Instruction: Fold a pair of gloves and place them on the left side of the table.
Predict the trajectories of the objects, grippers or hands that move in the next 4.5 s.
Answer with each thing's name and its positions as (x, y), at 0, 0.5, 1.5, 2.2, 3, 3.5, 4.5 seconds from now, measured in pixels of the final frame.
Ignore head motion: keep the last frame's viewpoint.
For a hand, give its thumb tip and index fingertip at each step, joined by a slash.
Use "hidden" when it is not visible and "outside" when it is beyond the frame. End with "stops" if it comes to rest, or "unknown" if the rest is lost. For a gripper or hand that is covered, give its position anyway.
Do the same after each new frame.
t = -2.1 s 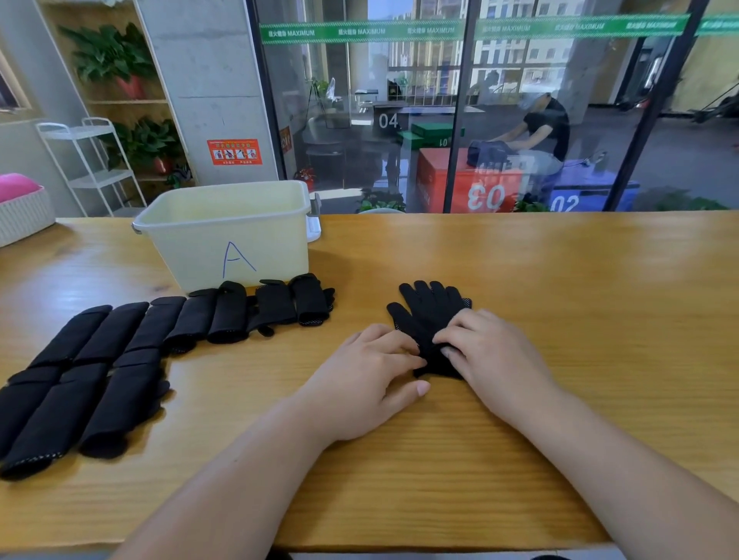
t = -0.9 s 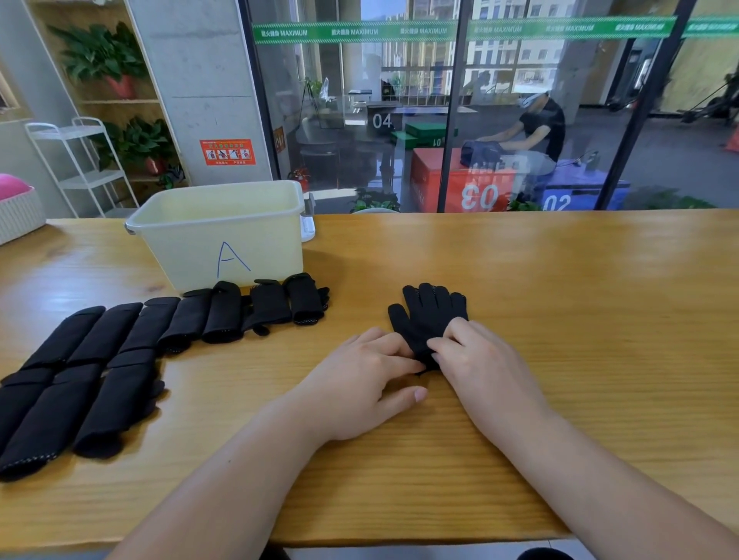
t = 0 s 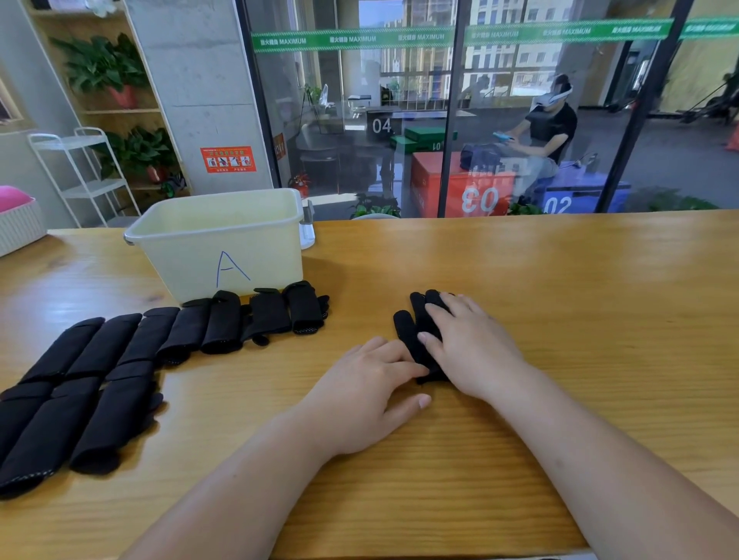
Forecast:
left hand: (428, 392)/(428, 364) (429, 394)/(431, 364) (399, 364)/(401, 349) (413, 366)/(413, 359) (418, 375)/(420, 370) (417, 377)/(422, 370) (416, 360)/(415, 361)
right hand: (421, 329)/(430, 301) (406, 319)/(427, 294) (405, 288)/(411, 273) (454, 376)/(450, 365) (448, 339)/(446, 334) (423, 307)/(426, 294) (420, 286)/(425, 287)

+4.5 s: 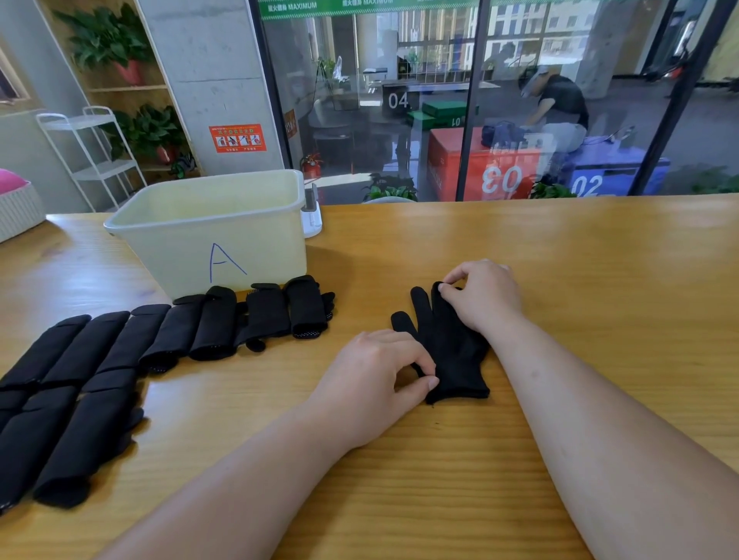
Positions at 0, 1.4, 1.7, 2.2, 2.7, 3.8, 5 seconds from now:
black knit glove: (448, 344) (441, 355) (444, 357) (456, 357) (450, 350) (450, 353) (452, 359)
left hand: (433, 377)/(432, 377) (398, 344)/(403, 343) (431, 379)/(429, 343) (439, 394)/(439, 370) (435, 396)/(434, 384) (439, 391)/(439, 366) (427, 372)/(432, 371)
right hand: (439, 283)/(444, 284) (410, 326)/(426, 291) (443, 351)/(445, 307) (485, 412)/(473, 391) (476, 399)/(468, 384) (478, 394)/(476, 383) (485, 381)/(472, 379)

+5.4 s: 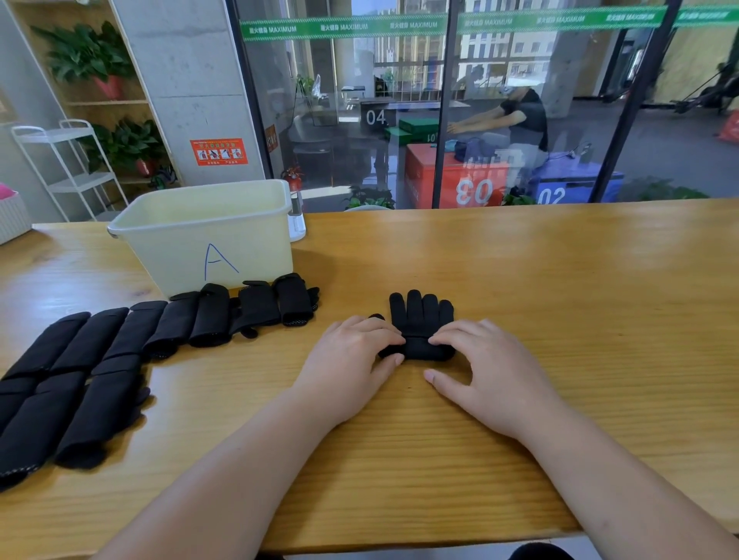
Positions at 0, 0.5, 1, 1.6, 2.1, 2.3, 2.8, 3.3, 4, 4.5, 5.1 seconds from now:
black knit glove: (420, 333) (419, 333) (417, 345) (415, 347) (416, 347) (414, 344) (424, 344) (422, 343) (318, 377) (216, 385) (165, 397)
left hand: (401, 353)/(403, 337) (396, 345)/(398, 319) (388, 338)/(390, 317) (407, 366)/(401, 335) (388, 327)/(387, 317) (390, 326)/(386, 318) (433, 383)/(418, 325) (416, 381)/(414, 324) (320, 390)/(315, 343) (177, 402)/(176, 356) (135, 402)/(133, 360)
right hand: (428, 371)/(428, 341) (445, 346)/(442, 337) (443, 340)/(443, 323) (436, 367)/(425, 336) (445, 344)/(443, 320) (442, 341)/(443, 320) (456, 346)/(439, 327) (432, 363)/(426, 320) (330, 371)/(315, 357) (204, 394)/(212, 360) (147, 384)/(173, 359)

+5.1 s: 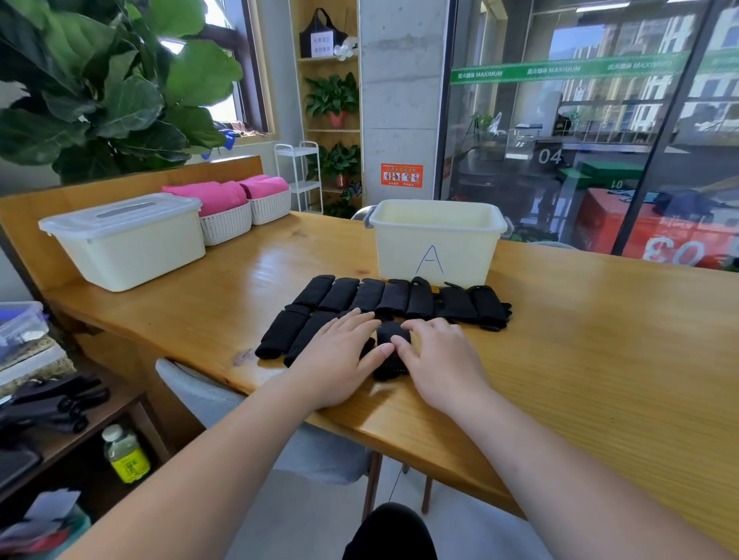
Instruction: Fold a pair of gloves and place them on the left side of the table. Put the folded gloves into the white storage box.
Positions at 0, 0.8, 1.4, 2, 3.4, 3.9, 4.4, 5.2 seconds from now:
rolled black glove: (488, 307) (488, 307) (488, 307) (488, 307) (473, 220) (475, 203) (514, 238) (478, 283)
white storage box marked A: (435, 242) (435, 242) (437, 221) (447, 224) (447, 224) (450, 241) (535, 251) (545, 246)
left hand: (388, 343)/(380, 316) (436, 255)/(424, 245) (385, 204)/(378, 198) (382, 209)/(375, 203) (471, 203)/(468, 206) (392, 211)/(398, 205) (460, 224)/(464, 216) (433, 255)/(437, 255)
right hand: (396, 334)/(404, 323) (446, 260)/(446, 259) (490, 221)/(492, 220) (524, 223)/(528, 218) (483, 217)/(483, 215) (484, 193)/(486, 196) (514, 229)/(518, 235) (486, 280)/(500, 279)

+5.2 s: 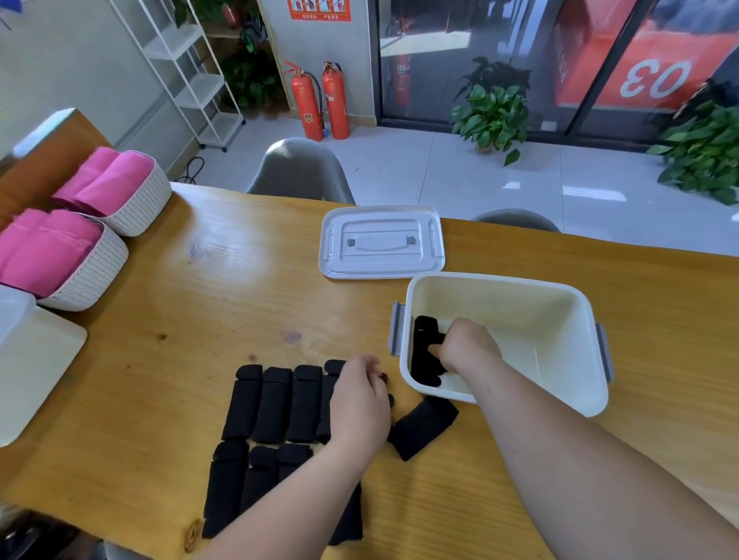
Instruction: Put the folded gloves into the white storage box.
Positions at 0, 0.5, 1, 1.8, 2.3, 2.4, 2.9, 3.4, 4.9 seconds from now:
rolled black glove: (423, 426) (437, 445) (471, 433) (494, 348) (458, 355) (457, 356) (461, 350) stops
rolled black glove: (368, 411) (368, 411) (368, 411) (368, 411) (368, 411) (368, 411) (368, 411) (360, 399) (388, 345)
left hand: (370, 368)/(375, 357) (428, 435)/(418, 416) (455, 406)/(446, 395) (398, 315)/(392, 304) (399, 319)/(392, 310) (398, 319)/(391, 311) (344, 379)/(342, 367) (323, 411)/(322, 389) (386, 328)/(392, 321)
right hand: (435, 346)/(451, 348) (466, 345)/(468, 342) (496, 313)/(468, 332) (497, 347)/(498, 343) (470, 356)/(477, 360) (462, 356)/(477, 359) (382, 342)/(385, 343) (364, 395)/(379, 384) (399, 332)/(422, 305)

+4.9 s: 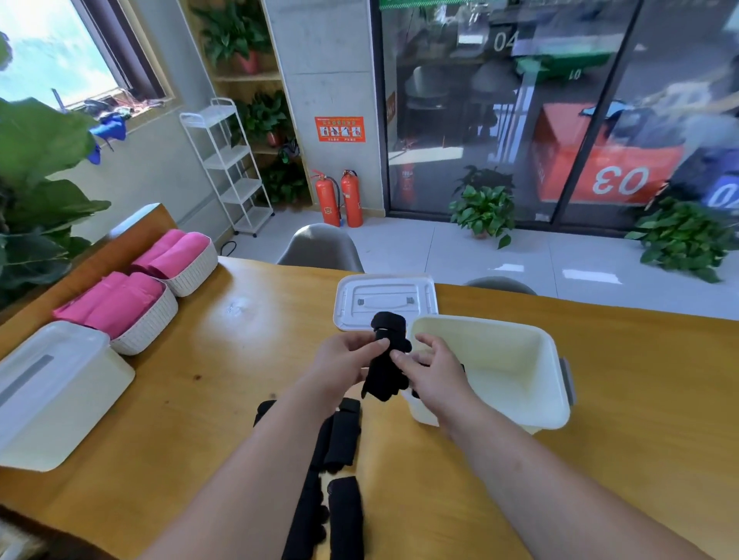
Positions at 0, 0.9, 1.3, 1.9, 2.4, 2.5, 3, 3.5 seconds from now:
black knit glove: (345, 518) (345, 518) (345, 518) (345, 518) (345, 518) (345, 518) (355, 510) (374, 430)
rolled black glove: (387, 356) (501, 389) (480, 394) (478, 391) stops
left hand: (385, 344)/(390, 342) (425, 361)/(435, 354) (420, 365)/(431, 356) (367, 382)/(376, 372) (321, 472)/(325, 454) (318, 484)/(324, 468) (347, 490)/(340, 468) (371, 421)/(364, 405)
right hand: (395, 348)/(414, 333) (516, 388)/(512, 385) (498, 398)/(501, 391) (428, 355)/(430, 353) (354, 482)/(366, 477) (353, 496)/(368, 493) (360, 501)/(367, 481) (378, 419)/(389, 409)

